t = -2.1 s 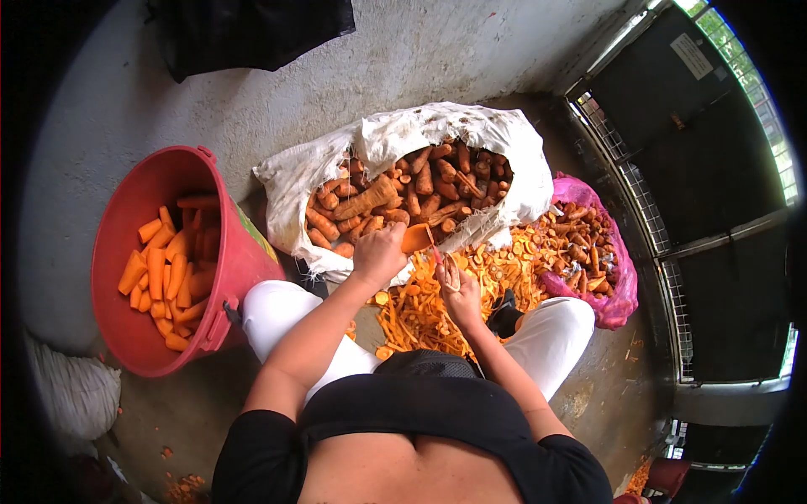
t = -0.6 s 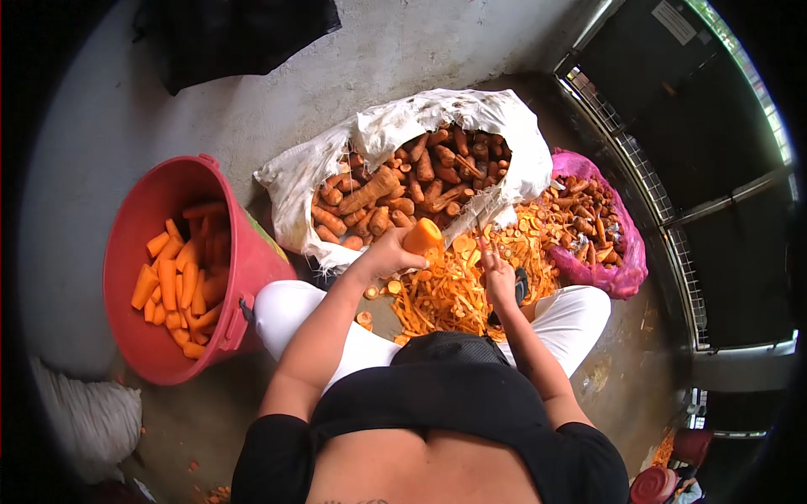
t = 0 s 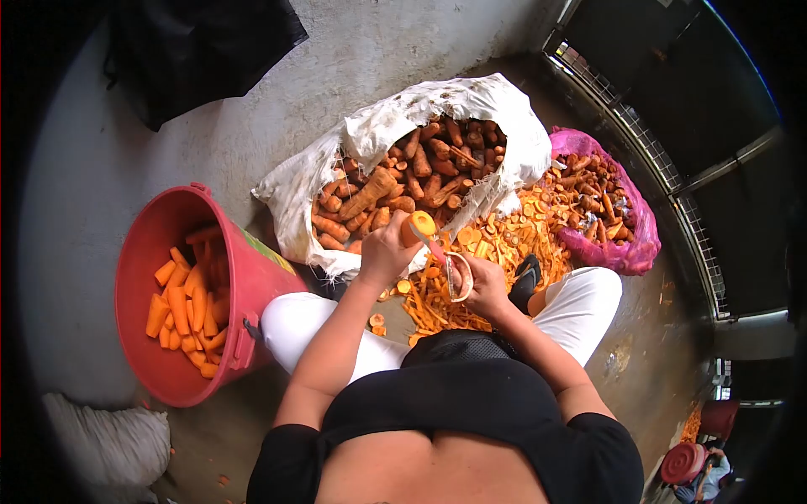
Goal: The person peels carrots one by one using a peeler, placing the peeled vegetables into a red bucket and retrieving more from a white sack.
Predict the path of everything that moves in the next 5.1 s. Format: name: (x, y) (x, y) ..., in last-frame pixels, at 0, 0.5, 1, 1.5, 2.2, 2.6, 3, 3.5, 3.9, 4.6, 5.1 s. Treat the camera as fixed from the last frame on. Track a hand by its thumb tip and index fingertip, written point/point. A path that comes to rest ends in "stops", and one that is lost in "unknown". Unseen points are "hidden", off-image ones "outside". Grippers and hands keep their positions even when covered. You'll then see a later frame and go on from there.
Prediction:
peeled carrot: (416, 229) (416, 227) (417, 229) (418, 227) (420, 234) (433, 258) (438, 244) (425, 238) (428, 245) (441, 237) (429, 227)
red-handled knife: (435, 249) (433, 244) (437, 241) (442, 240) (446, 241) (464, 230) (497, 230) (447, 254) (452, 247) (497, 229) (451, 248)
metal Y-peeler: (459, 277) (455, 269) (459, 265) (463, 259) (470, 262) (482, 249) (508, 253) (471, 283) (471, 274) (509, 250) (470, 274)
left hand: (427, 237)/(409, 219) (418, 232)/(405, 225) (410, 238)/(400, 230) (406, 233)/(401, 225) (423, 261)/(432, 251) (436, 290)/(438, 273) (444, 260)/(442, 239) (438, 247)/(431, 234) (439, 262)/(440, 251) (446, 249)/(442, 230) (431, 233)/(421, 221)
right hand: (447, 270)/(451, 263) (443, 265)/(451, 263) (450, 260)/(454, 258) (453, 256)/(455, 260) (459, 256)/(460, 252) (477, 239)/(477, 236) (499, 245)/(493, 241) (461, 276)/(469, 269) (469, 265)/(475, 256) (501, 245)/(499, 238) (461, 268)/(460, 260)

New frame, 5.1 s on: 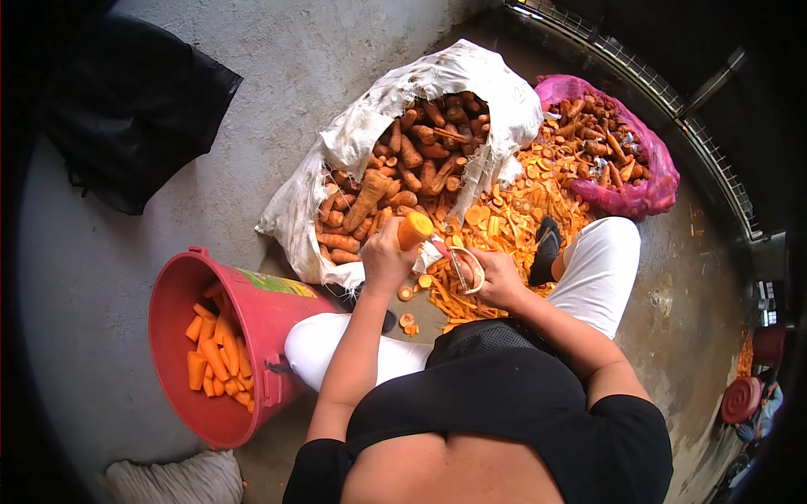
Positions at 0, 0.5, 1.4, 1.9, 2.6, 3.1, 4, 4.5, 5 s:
peeled carrot: (414, 231) (414, 233) (414, 238) (415, 239) (417, 258) (400, 238) (174, 277) hidden hidden
red-handled knife: (440, 247) (437, 247) (437, 246) (440, 244) (486, 224) (491, 219) (498, 236) (490, 238) (482, 246)
metal Y-peeler: (467, 270) (466, 269) (463, 265) (463, 260) (497, 236) (503, 227) (507, 240) (498, 242) (483, 248)
left hand: (418, 236)/(404, 226) (417, 236)/(406, 230) (414, 244)/(403, 241) (425, 252)/(418, 242) (434, 284)/(427, 275) (413, 240)/(409, 224) (192, 262)/(147, 269) (230, 238)/(202, 226) (352, 224)/(342, 210)
right hand: (455, 267)/(454, 256) (455, 265)/(455, 257) (454, 262)/(456, 257) (454, 261)/(456, 256) (489, 231)/(491, 237) (499, 220)/(496, 214) (499, 242)/(501, 239) (491, 242)/(490, 246) (475, 252)/(487, 261)

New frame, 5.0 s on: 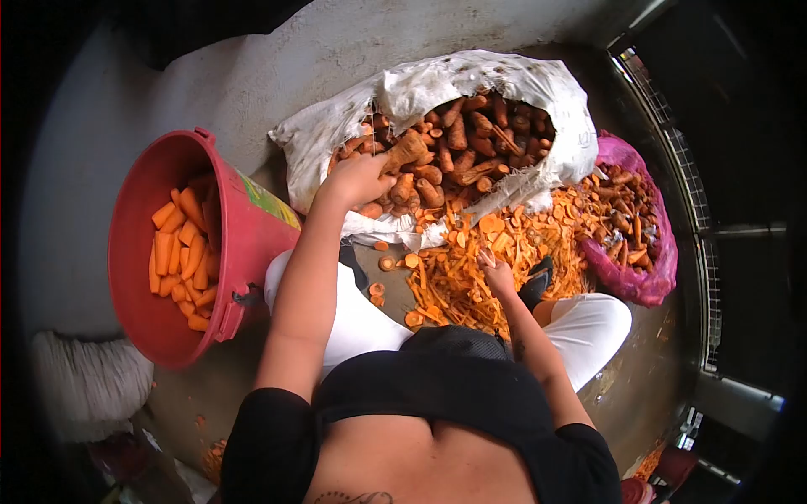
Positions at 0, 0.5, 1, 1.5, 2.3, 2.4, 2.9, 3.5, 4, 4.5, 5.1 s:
red-handled knife: (485, 257) (489, 246) (491, 250) (491, 250) (491, 250) (491, 250) (491, 250) (487, 246) (510, 211) (491, 207) (479, 216)
metal Y-peeler: (488, 261) (487, 249) (385, 215) (361, 215) (430, 185) (453, 170) (508, 182) (489, 253) (517, 227) (506, 239) (492, 245)
thick stubby carrot: (371, 209) (371, 209) (371, 209) (381, 206) (407, 199) (420, 183) (470, 181) (479, 182) (461, 170) (459, 190) (457, 194)
left hand: (388, 184)/(382, 162) (378, 159)/(369, 145) (333, 111)/(336, 107) (333, 118)/(340, 113) (339, 116)/(348, 120) (371, 115)/(377, 127) (491, 180)/(484, 173) (479, 195)/(474, 157) (467, 197)/(444, 157) (457, 214)/(448, 180) (447, 216)/(444, 180)
right hand: (478, 261)/(485, 274) (488, 251)/(497, 253) (392, 214)/(389, 212) (356, 226)/(359, 213) (417, 197)/(409, 192) (428, 191)/(419, 168) (487, 186)/(487, 171) (486, 255)/(499, 259) (510, 221)/(505, 220) (494, 228)/(490, 223) (480, 234)/(483, 238)

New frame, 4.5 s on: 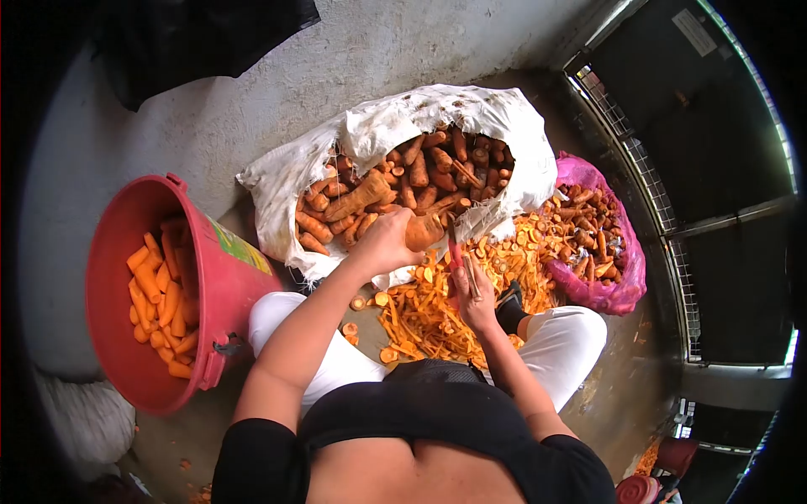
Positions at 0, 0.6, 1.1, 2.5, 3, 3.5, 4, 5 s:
red-handled knife: (454, 247) (443, 256) (438, 254) (441, 263) (442, 275) (466, 282) (487, 289) (487, 289)
metal Y-peeler: (470, 276) (457, 282) (451, 282) (457, 287) (457, 290) (474, 287) (494, 267) (472, 253)
thick stubby carrot: (422, 232) (421, 236) (417, 235) (420, 252) (425, 289) (429, 278) (424, 246) (447, 247)
left hand: (422, 257)/(411, 223) (412, 259)/(407, 223) (408, 253)/(405, 216) (423, 274)/(418, 265) (410, 302)/(437, 301) (433, 314)/(451, 269) (431, 221)/(434, 233) (447, 219)/(459, 231)
right hand: (458, 267)/(453, 262) (445, 273)/(448, 277) (438, 276)/(443, 278) (448, 284)/(448, 285) (456, 288)/(453, 285) (472, 286)/(478, 294) (497, 277)/(504, 276) (482, 222)/(492, 237)

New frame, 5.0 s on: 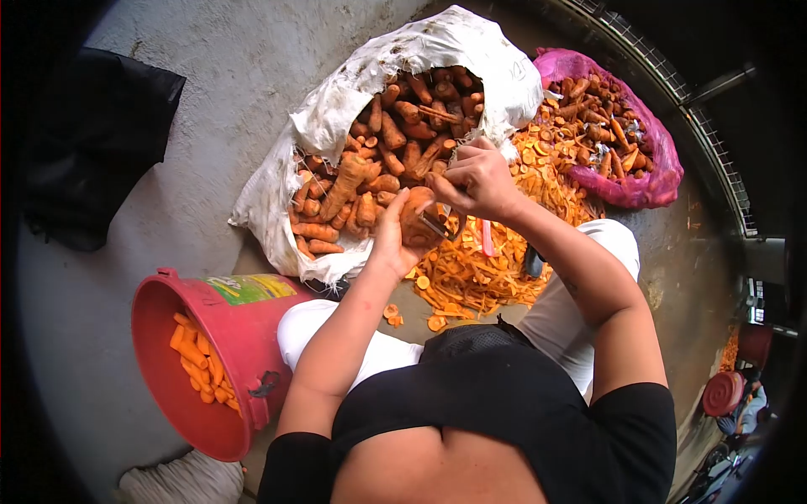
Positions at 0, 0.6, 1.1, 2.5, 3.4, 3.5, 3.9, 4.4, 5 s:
metal Y-peeler: (440, 219) (435, 232) (440, 242) (442, 242) (450, 180) (441, 220) (432, 238) (442, 185) (455, 165)
thick stubby carrot: (420, 217) (425, 222) (432, 232) (436, 230) (419, 228) (420, 228) (424, 228) (417, 229) (424, 236)
left hand: (404, 188)/(426, 194) (412, 196)/(432, 207) (419, 198)/(438, 200) (416, 202)/(438, 208) (403, 198)/(430, 209) (402, 195)/(424, 203) (408, 198)/(431, 208) (402, 200)/(425, 207) (407, 205)/(431, 210)
right hand: (436, 179)/(458, 190) (437, 188)/(460, 202) (435, 197)/(450, 207) (440, 197)/(464, 208) (456, 145)/(461, 158) (441, 173)/(452, 186) (430, 194)/(452, 205) (447, 153)/(451, 163) (467, 136)/(481, 156)

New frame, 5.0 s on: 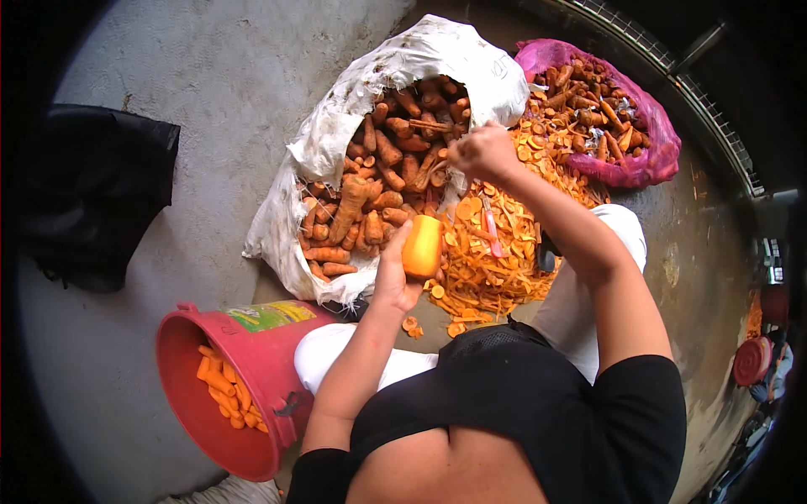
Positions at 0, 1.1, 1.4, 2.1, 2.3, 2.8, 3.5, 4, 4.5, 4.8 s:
metal Y-peeler: (444, 174) (433, 185) (426, 247) (431, 237) (427, 247) (437, 190) (458, 165) (424, 252) (435, 207) (427, 260)
right hand: (451, 144)/(468, 161) (435, 155)/(447, 168) (419, 205)/(442, 215) (423, 192)/(439, 202) (422, 206)/(443, 215) (439, 159)/(445, 169) (460, 135)/(479, 156) (421, 208)/(444, 218) (435, 166)/(447, 183) (423, 216)/(445, 224)

